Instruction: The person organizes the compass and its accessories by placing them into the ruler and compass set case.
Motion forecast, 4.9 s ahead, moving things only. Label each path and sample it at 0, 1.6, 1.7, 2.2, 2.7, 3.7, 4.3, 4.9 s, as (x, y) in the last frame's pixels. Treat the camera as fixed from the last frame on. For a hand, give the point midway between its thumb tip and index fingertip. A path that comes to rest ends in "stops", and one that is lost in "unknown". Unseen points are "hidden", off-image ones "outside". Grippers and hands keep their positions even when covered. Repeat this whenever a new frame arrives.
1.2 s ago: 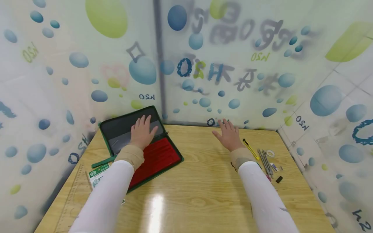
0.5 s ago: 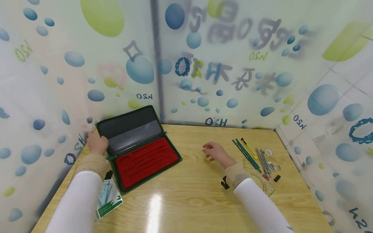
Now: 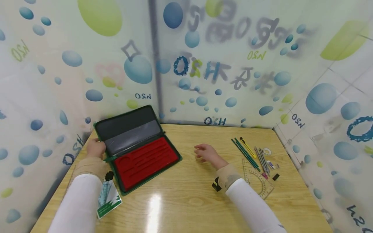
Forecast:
green compass set case with red tray: hidden hidden (150, 162) (166, 162) (177, 162) (183, 161) stops
right hand: (192, 149) (196, 147) (196, 147) (201, 148) (206, 149) (210, 148) stops

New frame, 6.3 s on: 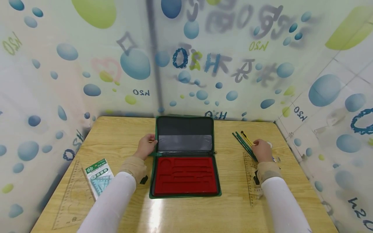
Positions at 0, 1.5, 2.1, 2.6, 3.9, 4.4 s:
yellow utility knife: (248, 140) (246, 138) (240, 132) (222, 132) (190, 161) (190, 161)
right hand: (250, 144) (250, 147) (242, 138) (224, 138) (195, 162) (195, 163)

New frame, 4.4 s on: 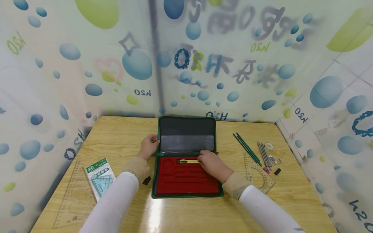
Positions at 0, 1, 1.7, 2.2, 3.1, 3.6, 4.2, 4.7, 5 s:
right hand: (196, 163) (197, 161) (199, 162) (197, 160) (202, 155) (228, 142) (248, 148) stops

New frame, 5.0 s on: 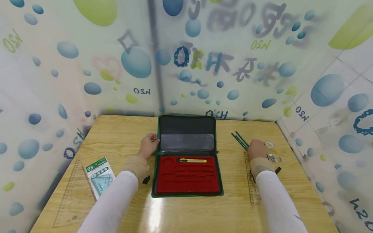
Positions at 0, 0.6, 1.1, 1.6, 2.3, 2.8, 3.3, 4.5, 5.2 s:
green pencil: (245, 142) (237, 133) (227, 134) (230, 130) (196, 146) (183, 177) (184, 184) stops
right hand: (249, 147) (240, 139) (231, 140) (232, 136) (201, 149) (189, 178) (191, 184) (189, 183) (190, 181)

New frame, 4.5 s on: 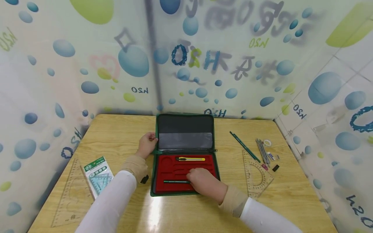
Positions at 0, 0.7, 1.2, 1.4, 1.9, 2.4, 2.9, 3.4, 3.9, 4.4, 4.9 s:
green pencil: (247, 148) (247, 148) (247, 148) (247, 148) (247, 148) (247, 148) (241, 143) (240, 142) (241, 140) (232, 133) (229, 127)
right hand: (188, 181) (189, 180) (189, 180) (192, 174) (224, 146) (242, 146) (245, 148) (245, 148) (243, 145) (238, 140) (232, 136)

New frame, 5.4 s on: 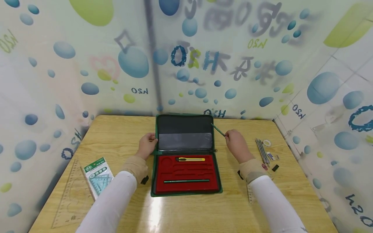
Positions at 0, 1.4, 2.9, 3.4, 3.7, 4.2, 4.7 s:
green pencil: (220, 132) (197, 151) (180, 181) stops
right hand: (223, 138) (201, 154) (184, 183) stops

